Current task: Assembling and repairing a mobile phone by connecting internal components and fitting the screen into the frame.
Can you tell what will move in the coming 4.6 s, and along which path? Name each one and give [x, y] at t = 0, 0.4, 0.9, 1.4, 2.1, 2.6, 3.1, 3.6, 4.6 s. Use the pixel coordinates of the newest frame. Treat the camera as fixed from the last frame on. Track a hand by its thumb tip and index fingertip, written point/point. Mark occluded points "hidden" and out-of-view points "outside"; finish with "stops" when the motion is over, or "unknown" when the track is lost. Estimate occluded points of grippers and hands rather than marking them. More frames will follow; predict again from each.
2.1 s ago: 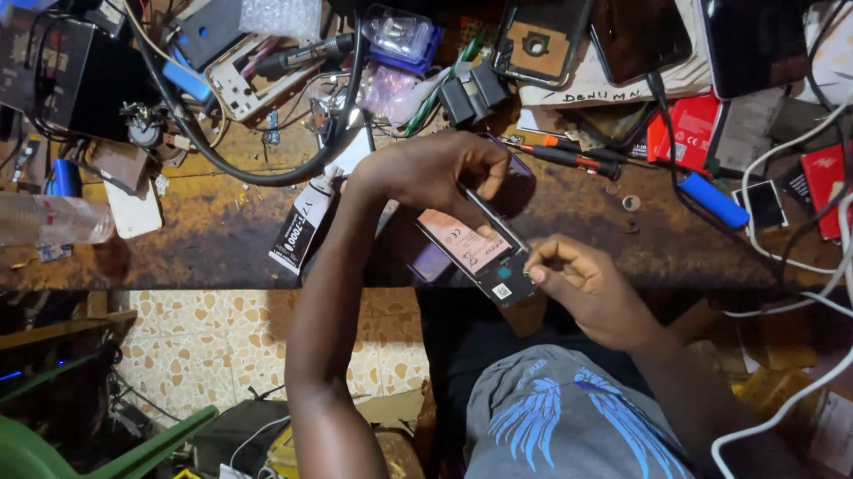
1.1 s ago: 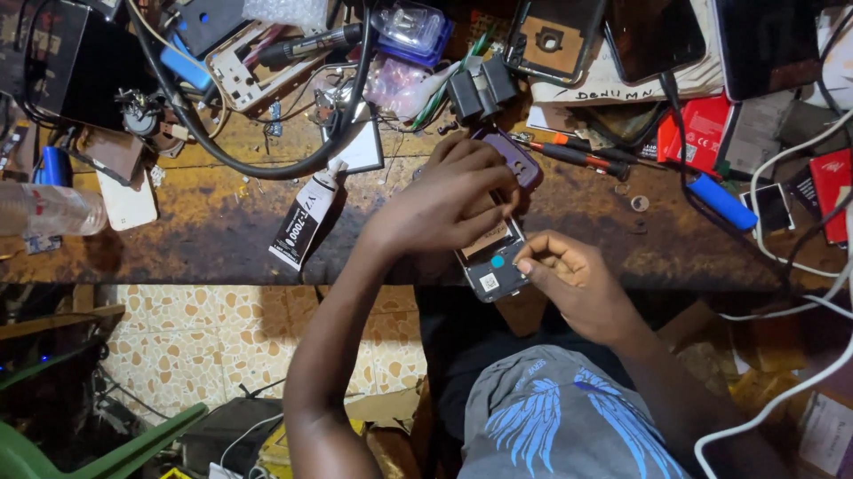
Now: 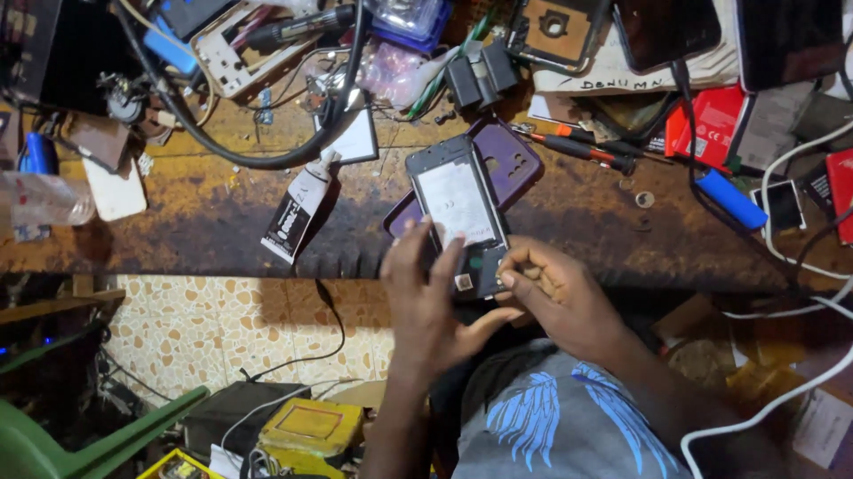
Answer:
tiny phone component: hidden hidden hidden hidden [517, 299] [599, 393] [630, 455] [600, 422] [609, 458]
left hand: [522, 315]/[462, 237] [491, 293]/[459, 251] [470, 284]/[457, 267] [434, 290]/[432, 254] [476, 325]/[473, 297] [593, 420]/[594, 395] [618, 451]/[617, 431] [588, 445]/[601, 426] [598, 475]/[611, 457]
right hand: [510, 274]/[502, 276] [510, 263]/[501, 265] [509, 258]/[501, 260] [506, 233]/[496, 234] [522, 282]/[516, 291] [616, 411]/[597, 392] [645, 473]/[638, 452] [615, 421]/[610, 403] [616, 466]/[634, 435]

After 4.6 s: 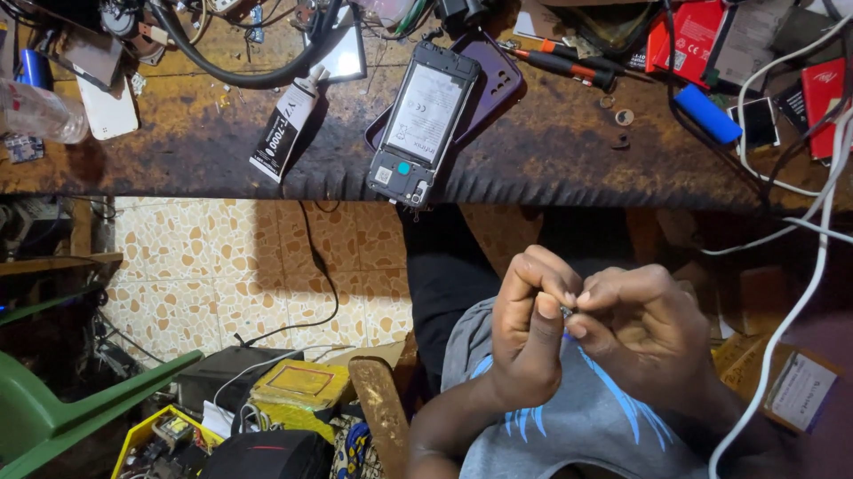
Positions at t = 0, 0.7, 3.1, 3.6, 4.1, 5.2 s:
left hand: [549, 301]/[567, 304] [544, 305]/[557, 306] [518, 176]/[525, 181] [462, 201]/[465, 201] [446, 167]/[447, 171] [605, 265]/[610, 258]

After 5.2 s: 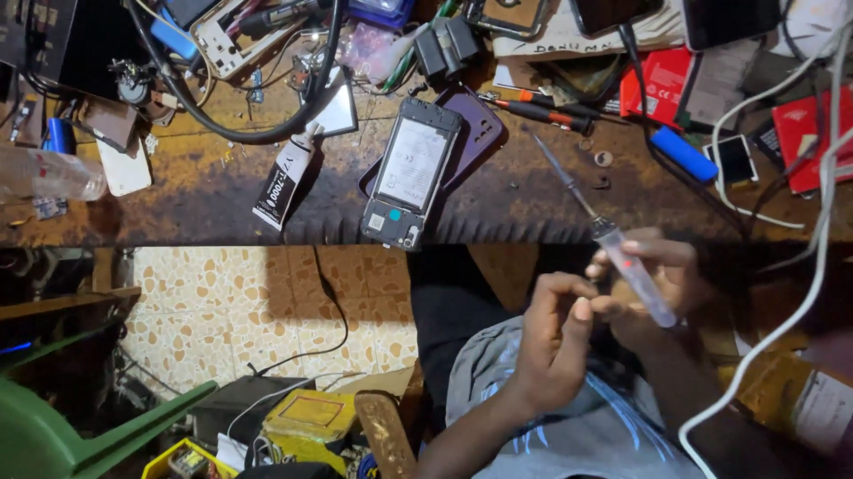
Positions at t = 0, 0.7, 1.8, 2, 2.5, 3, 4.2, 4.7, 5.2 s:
soldering iron with translucent handle: [606, 234] [601, 291] [614, 306] [619, 315] [622, 331] [607, 317] [531, 313] [531, 295] [526, 301]
left hand: [582, 305]/[590, 296] [573, 383]/[565, 370] [582, 401]/[572, 398] [573, 395]/[570, 394] [582, 415]/[574, 422] [569, 387]/[560, 385] [531, 352]/[543, 358] [525, 324]/[537, 331] [521, 332]/[528, 334]
right hand: [598, 310]/[634, 250] [581, 364]/[625, 307] [578, 380]/[631, 320] [576, 374]/[631, 331] [577, 397]/[631, 358] [567, 374]/[611, 344] [618, 179]/[624, 166] [592, 180]/[599, 165] [593, 167]/[598, 162]

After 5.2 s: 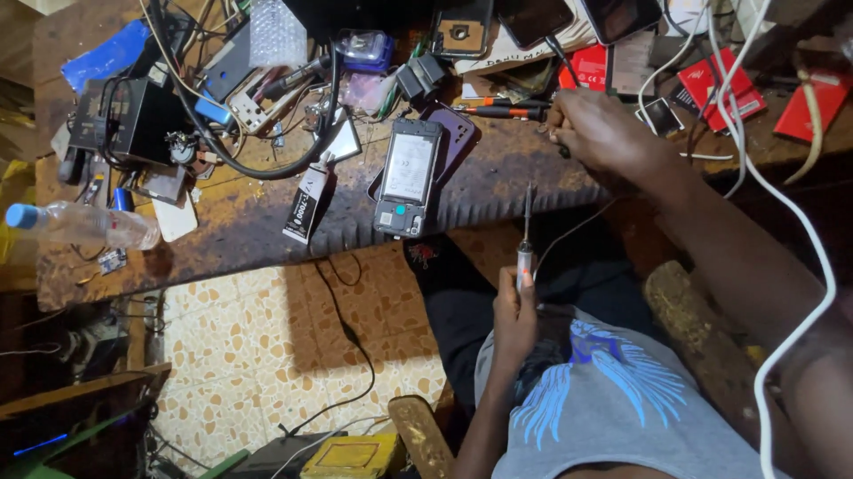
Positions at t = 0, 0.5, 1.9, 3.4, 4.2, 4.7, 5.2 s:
left hand: [525, 277]/[533, 282] [525, 279]/[529, 282] [524, 279]/[534, 277] [517, 278]/[509, 252] [520, 274]/[530, 275] [513, 270]/[532, 292] [498, 276]/[528, 285]
right hand: [557, 136]/[560, 132] [559, 131]/[559, 128] [564, 145]/[565, 137] [537, 173]/[531, 168] [544, 176]/[536, 170] [540, 168]/[533, 161] [543, 150]/[535, 139]

